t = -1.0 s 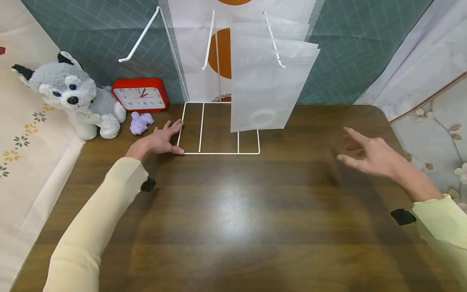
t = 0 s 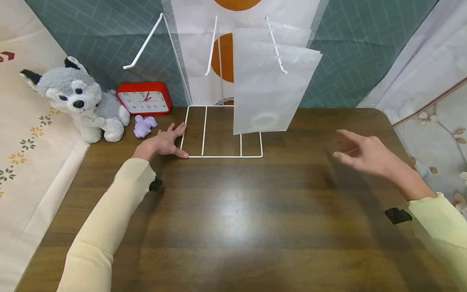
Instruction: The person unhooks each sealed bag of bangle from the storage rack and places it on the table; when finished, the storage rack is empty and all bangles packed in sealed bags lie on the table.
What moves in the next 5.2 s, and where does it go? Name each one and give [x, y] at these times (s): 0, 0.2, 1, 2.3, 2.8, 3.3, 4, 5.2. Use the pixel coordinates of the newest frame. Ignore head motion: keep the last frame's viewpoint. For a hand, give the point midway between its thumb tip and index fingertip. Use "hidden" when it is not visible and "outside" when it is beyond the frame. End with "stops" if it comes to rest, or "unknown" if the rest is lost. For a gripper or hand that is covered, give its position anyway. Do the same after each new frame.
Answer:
sealed bag with white bangle: [272, 91] [272, 91] [272, 91] [272, 94] [272, 95] [274, 101] [276, 108] hidden
right hand: [334, 142] [330, 123] [316, 73] [294, 62] [290, 61] [293, 64] [299, 68] unknown

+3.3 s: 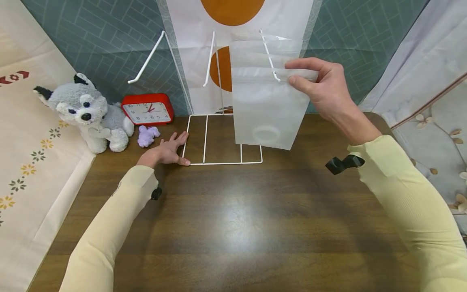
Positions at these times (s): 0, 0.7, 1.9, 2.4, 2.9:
sealed bag with white bangle: [271, 108] [273, 115] hidden hidden [393, 139]

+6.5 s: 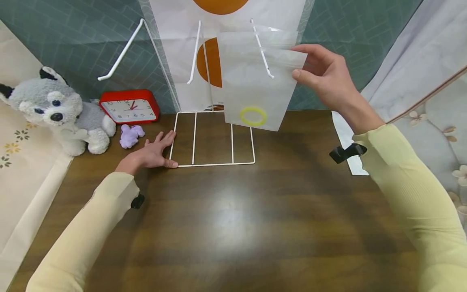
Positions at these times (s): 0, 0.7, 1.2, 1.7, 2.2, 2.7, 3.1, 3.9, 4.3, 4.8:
sealed bag with yellow bangle: [260, 88] [259, 87] [261, 88] [259, 89] [261, 93] [262, 101] [267, 109] [274, 116] [300, 129] [331, 139]
right hand: [290, 61] [283, 56] [284, 52] [280, 52] [280, 52] [285, 59] [289, 64] [303, 70] [330, 88] [363, 108]

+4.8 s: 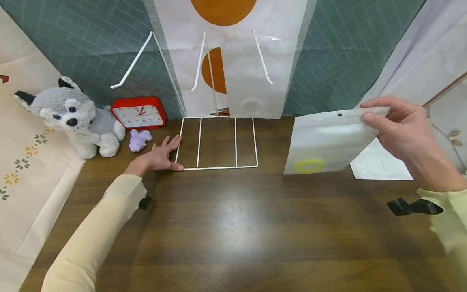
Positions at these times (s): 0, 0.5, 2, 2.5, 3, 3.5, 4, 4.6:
sealed bag with yellow bangle: [331, 142] [342, 147] [318, 140] [317, 140] [316, 140] [315, 141] [314, 142] [314, 147]
right hand: [361, 111] [371, 114] [328, 106] [327, 106] [326, 106] [324, 108] [324, 110] [324, 115]

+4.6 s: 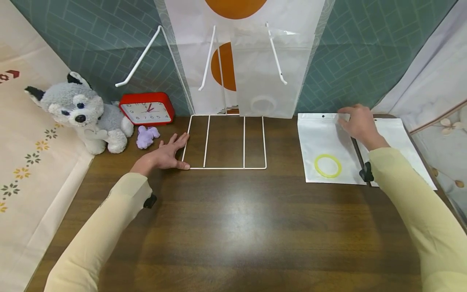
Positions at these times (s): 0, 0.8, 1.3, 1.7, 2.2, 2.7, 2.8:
right hand: [340, 115] [334, 95] [315, 56] [309, 48] [302, 49] [293, 45] [291, 44]

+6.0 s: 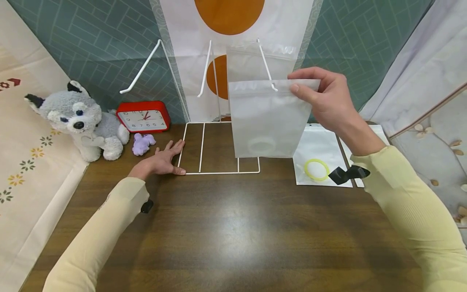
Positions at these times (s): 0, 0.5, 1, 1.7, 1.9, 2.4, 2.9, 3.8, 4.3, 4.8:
sealed bag with clear grey bangle: [269, 118] [272, 124] [277, 133] [286, 162] [291, 175] [285, 215] [274, 209] [272, 215] [272, 218] [272, 220]
right hand: [288, 81] [292, 84] [303, 94] [311, 132] [319, 150] [306, 180] [286, 166] [277, 171] [274, 174] [272, 177]

